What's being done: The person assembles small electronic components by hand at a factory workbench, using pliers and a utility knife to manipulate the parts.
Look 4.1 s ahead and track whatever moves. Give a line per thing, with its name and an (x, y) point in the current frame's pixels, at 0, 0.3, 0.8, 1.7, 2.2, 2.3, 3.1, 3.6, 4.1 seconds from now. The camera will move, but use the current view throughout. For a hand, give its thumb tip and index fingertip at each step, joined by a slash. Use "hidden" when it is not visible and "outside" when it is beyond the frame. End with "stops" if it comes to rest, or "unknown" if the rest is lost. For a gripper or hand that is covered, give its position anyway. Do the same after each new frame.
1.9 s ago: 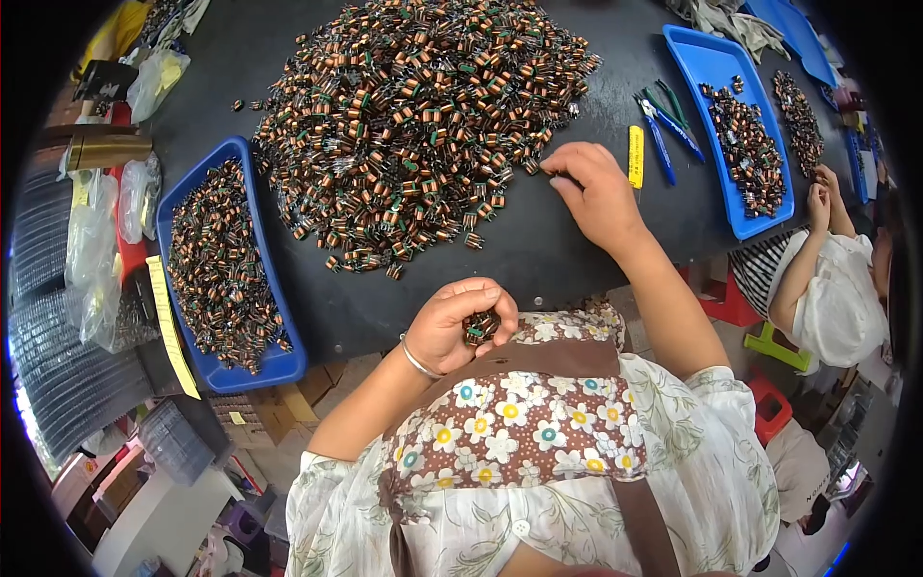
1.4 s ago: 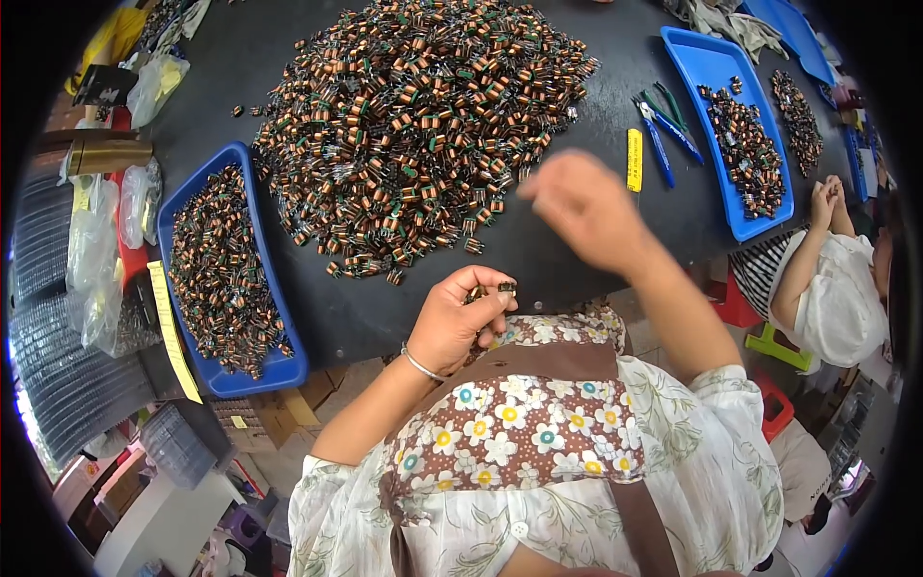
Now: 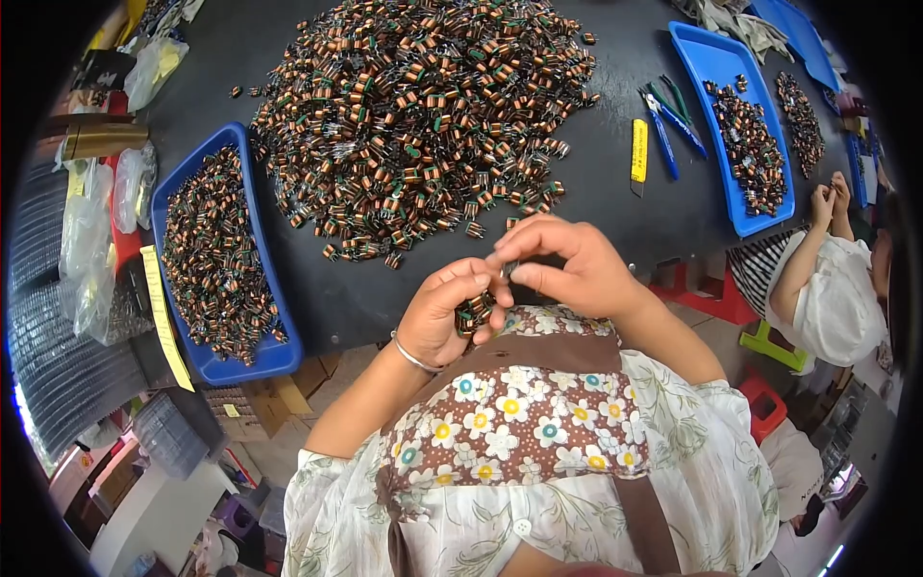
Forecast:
handful of copper-wound inductors: (473, 312) (483, 330) (478, 281) (479, 281) (482, 282) (481, 282) (471, 279) hidden hidden
small copper-wound inductor: (512, 224) (512, 224) (512, 224) (512, 224) (512, 224) (513, 230) (512, 246) (512, 256) (476, 300)
left hand: (482, 271)/(500, 274) (499, 297)/(519, 297) (497, 280)/(496, 274) (507, 282)/(499, 273) (504, 282)/(496, 272) (503, 282)/(495, 272) (490, 283)/(485, 269) (158, 302)/(150, 291) (465, 268)/(490, 279)
right hand: (520, 271)/(508, 261) (525, 304)/(513, 302) (562, 199)/(553, 184) (552, 231)/(556, 210) (539, 228)/(526, 216) (536, 224)/(526, 210) (524, 254)/(516, 239) (516, 265)/(511, 239) (503, 296)/(496, 286)

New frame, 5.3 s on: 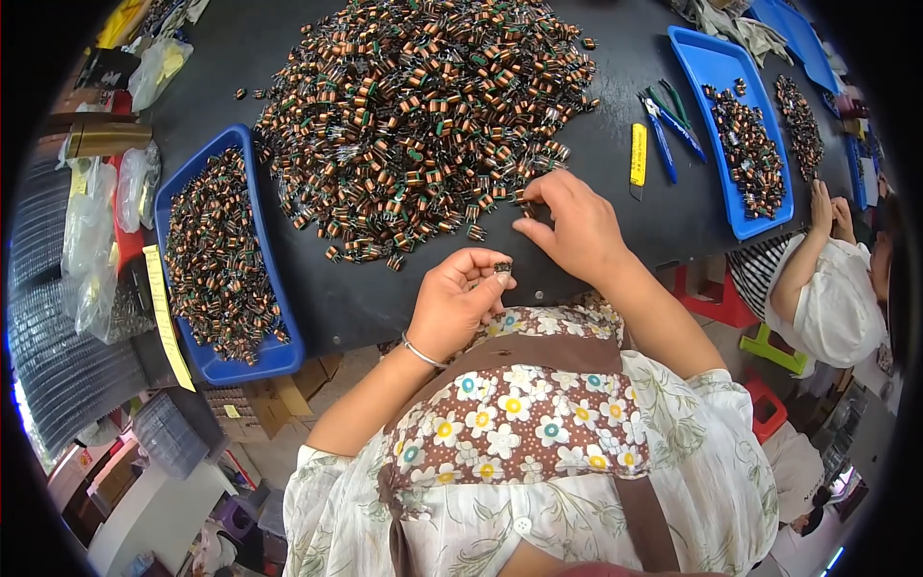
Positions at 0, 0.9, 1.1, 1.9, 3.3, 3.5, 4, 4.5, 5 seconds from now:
handful of copper-wound inductors: hidden (484, 270) (480, 268) (482, 278) (482, 271) (484, 272) (480, 275) (460, 276) (453, 320)
left hand: (502, 275)/(506, 264) (494, 272)/(491, 263) (497, 269)/(491, 261) (502, 277)/(501, 268) (505, 275)/(494, 262) (510, 276)/(501, 263) (508, 281)/(500, 267) (486, 277)/(477, 272) (466, 283)/(470, 299)
right hand: (530, 214)/(536, 198) (524, 219)/(522, 203) (513, 257)/(512, 249) (547, 240)/(540, 222) (532, 247)/(536, 235) (524, 265)/(522, 257) (523, 264)/(523, 250) (516, 221)/(515, 211) (595, 322)/(574, 313)

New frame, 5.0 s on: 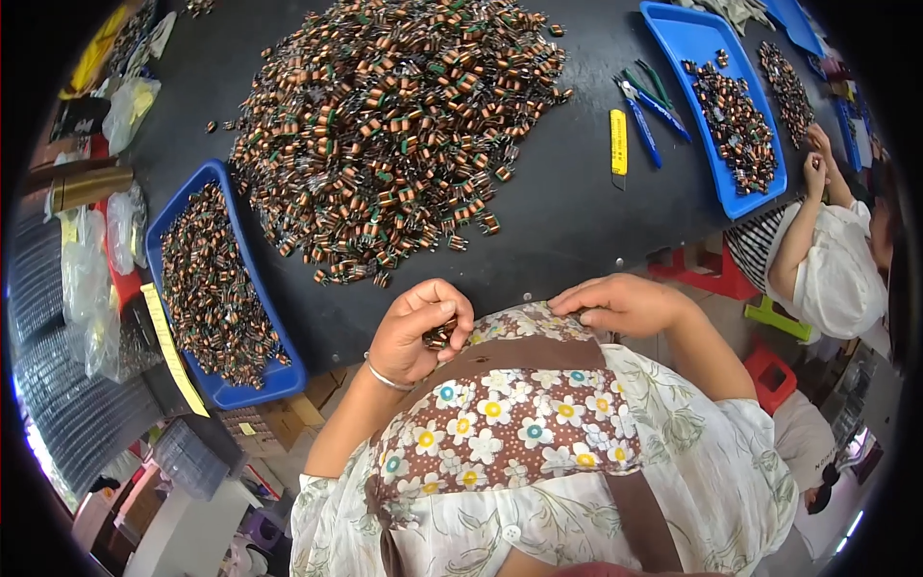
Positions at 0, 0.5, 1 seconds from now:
handful of copper-wound inductors: (438, 335) (455, 377) (377, 417)
left hand: (447, 297)/(453, 312) (453, 345)/(472, 353) (364, 387)/(380, 386)
right hand: (585, 319)/(563, 311) (569, 334)/(556, 315) (559, 336)/(556, 312)

